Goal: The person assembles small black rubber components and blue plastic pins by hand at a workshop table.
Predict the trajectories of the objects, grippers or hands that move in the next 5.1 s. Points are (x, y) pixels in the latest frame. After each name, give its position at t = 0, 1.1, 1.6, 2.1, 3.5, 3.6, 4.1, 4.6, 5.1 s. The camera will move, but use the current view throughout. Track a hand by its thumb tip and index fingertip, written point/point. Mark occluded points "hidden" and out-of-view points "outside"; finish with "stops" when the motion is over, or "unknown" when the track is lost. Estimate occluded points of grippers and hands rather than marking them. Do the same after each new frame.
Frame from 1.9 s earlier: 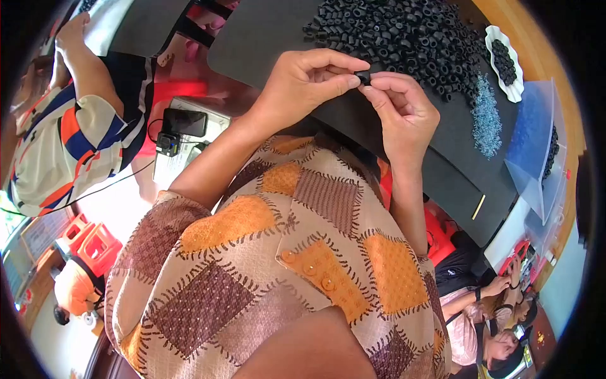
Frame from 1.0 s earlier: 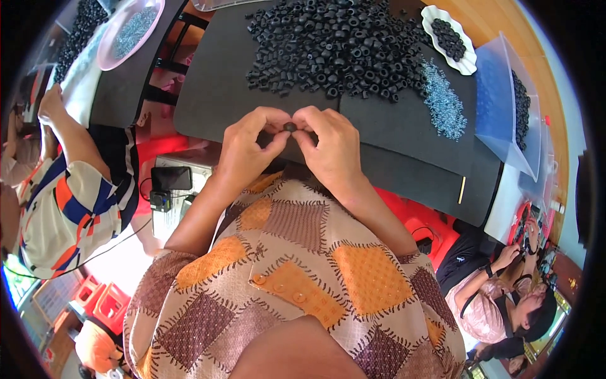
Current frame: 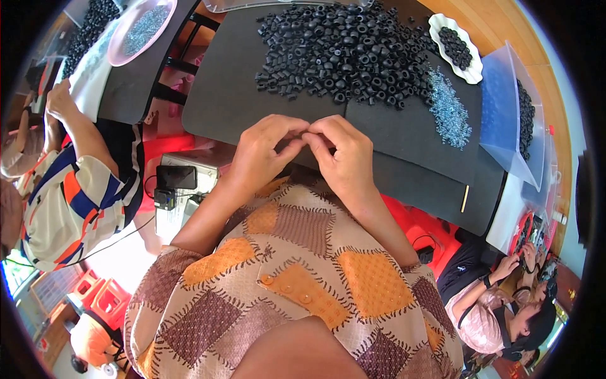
black rubber cap: (297, 136) (307, 133) (306, 134) (313, 137) hidden hidden hidden hidden hidden
left hand: (299, 140)/(304, 124) (304, 142)/(305, 129) (306, 142)/(307, 130) (311, 145)/(309, 133) (336, 130)/(345, 127) (329, 123)/(340, 118) (285, 80)/(275, 39) (311, 81)/(305, 38) (289, 62)/(286, 31)
right hand: (307, 136)/(313, 133) (309, 145)/(319, 146) (307, 170)/(342, 173) (300, 156)/(326, 160) (399, 126)/(409, 111) (483, 106)/(495, 99) (422, 83)/(432, 62) (354, 76)/(364, 43) (444, 68)/(479, 46)

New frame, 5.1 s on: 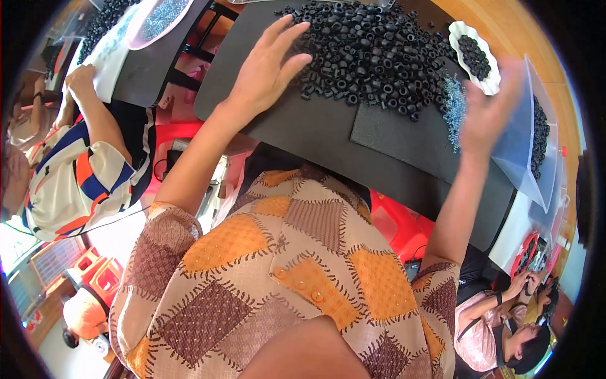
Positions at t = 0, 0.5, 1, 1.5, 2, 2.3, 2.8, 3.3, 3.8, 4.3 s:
black rubber cap: hidden hidden hidden hidden hidden (329, 126) (330, 123) (331, 131) (335, 123) (305, 108)
blue plastic pin: hidden hidden hidden hidden hidden hidden hidden (440, 130) (428, 127) (413, 132)
left hand: (306, 57)/(304, 26) (276, 82)/(276, 71) (302, 100)/(297, 88) (342, 107)/(346, 95) (337, 114)/(340, 102) (328, 131)/(330, 118) (327, 131)/(333, 117) (331, 136)/(341, 126) (332, 133)/(338, 116) (406, 134)/(408, 127)

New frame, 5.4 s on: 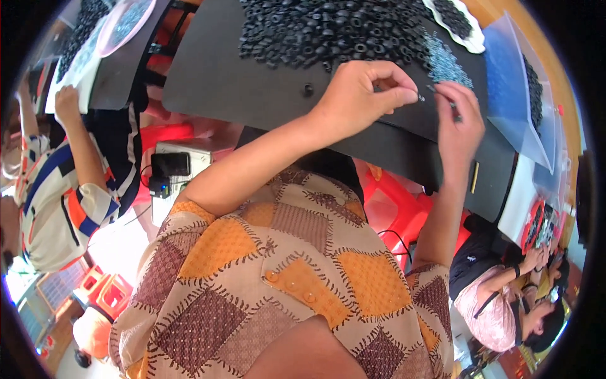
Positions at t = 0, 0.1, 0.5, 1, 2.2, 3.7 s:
black rubber cap: (308, 89) (308, 89) (308, 89) (316, 90) (285, 109) (273, 93)
blue plastic pin: (421, 99) (420, 110) (390, 121) (409, 108) (285, 112) (279, 91)
left hand: (409, 96)/(408, 91) (408, 106)/(405, 100) (376, 128)/(379, 121) (313, 102)/(316, 82) (284, 119)/(289, 100) (265, 104)/(273, 80)
right hand: (439, 92)/(437, 86) (433, 108)/(434, 98) (393, 126)/(398, 121) (411, 111)/(412, 107) (289, 111)/(286, 102) (301, 97)/(298, 85)

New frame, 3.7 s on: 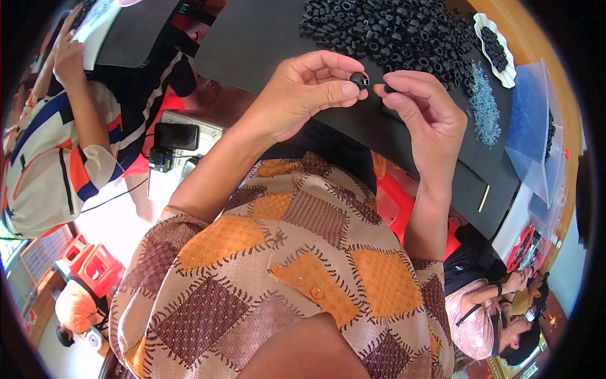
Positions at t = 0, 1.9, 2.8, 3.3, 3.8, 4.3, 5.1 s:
black rubber cap: (359, 81) (360, 92) (325, 95) (320, 100) (324, 100) (324, 101) (327, 104)
small black rubber insert: (388, 88) (371, 99) hidden hidden hidden hidden hidden
left hand: (348, 89)/(359, 68) (353, 99)/(361, 82) (320, 101)/(325, 85) (323, 104)/(323, 86) (321, 106)/(319, 92) (321, 103)/(320, 92) (323, 109)/(320, 98)
right hand: (388, 93)/(392, 82) (374, 104)/(379, 97) (330, 104)/(338, 94) (329, 104)/(335, 92) (340, 93)/(346, 89) (312, 120)/(317, 117) (374, 117)/(371, 133)

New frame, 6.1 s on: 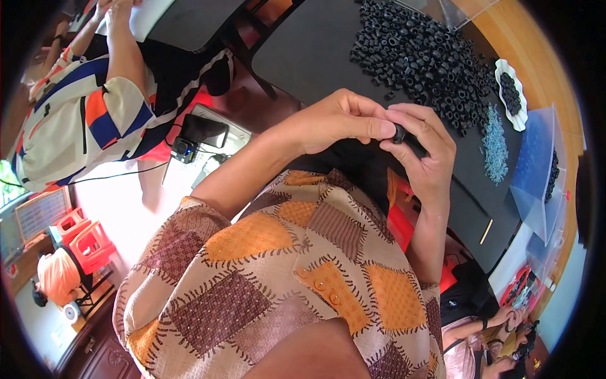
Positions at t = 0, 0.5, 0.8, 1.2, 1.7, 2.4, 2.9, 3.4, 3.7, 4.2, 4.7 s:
black rubber cap: (397, 134) (400, 130) (402, 140) (420, 143) hidden hidden hidden hidden hidden hidden hidden
black rubber cap: hidden hidden hidden hidden hidden hidden hidden hidden hidden (407, 145) (394, 125)
left hand: (388, 134)/(394, 134) (389, 126)/(392, 133) (392, 142)/(386, 151) (397, 137)/(400, 140) (348, 65)/(348, 47) (394, 39)/(396, 29) (397, 115)/(396, 101) (395, 125)/(405, 98) (384, 86)/(396, 74) (406, 157)/(413, 139) (393, 130)/(396, 121)
right hand: (382, 139)/(389, 114) (382, 137)/(390, 115) (382, 153)/(392, 131) (427, 149)/(439, 132) (565, 170)/(572, 167) (484, 158)/(486, 149) (456, 152)/(470, 141) (422, 143)/(433, 135) (443, 142)/(455, 135) (402, 151)/(415, 146) (496, 172)/(498, 168)

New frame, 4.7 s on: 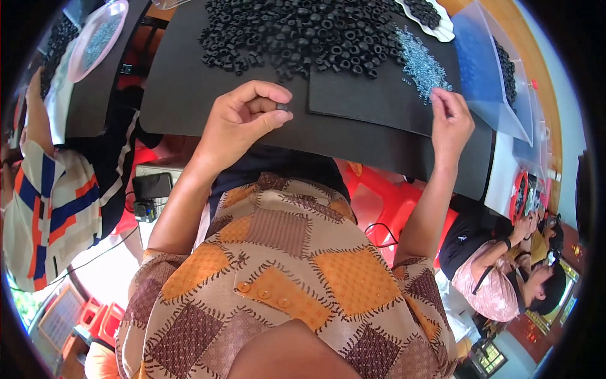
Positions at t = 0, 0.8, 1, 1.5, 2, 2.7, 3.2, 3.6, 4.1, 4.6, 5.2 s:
black rubber cap: (282, 107) (284, 95) (279, 97) (276, 104) (279, 115) (274, 124) (264, 105) (271, 103) (274, 100) (276, 95) (282, 98)
blue plastic pin: hidden (336, 99) (316, 92) (305, 103) (285, 117) (275, 125) (268, 104) (275, 102) (279, 99) (281, 93) (288, 98)
small black rubber insert: hidden hidden hidden hidden hidden hidden hidden hidden (335, 64) (336, 75) (296, 102)
left hand: (283, 112)/(283, 101) (274, 103)/(283, 81) (267, 105)/(276, 84) (272, 113)/(279, 95) (278, 127)/(277, 99) (273, 136)/(268, 112) (261, 120)/(259, 97) (266, 116)/(266, 96) (267, 112)/(265, 90) (269, 108)/(270, 87) (277, 111)/(276, 90)
right hand: (435, 95)/(435, 90) (342, 100)/(340, 92) (322, 100)/(321, 91) (313, 107)/(311, 100) (294, 116)/(294, 113) (285, 132)/(281, 117) (337, 69)/(342, 62) (337, 68)/(338, 60) (336, 69)/(337, 60) (335, 80)/(339, 75) (299, 107)/(300, 94)

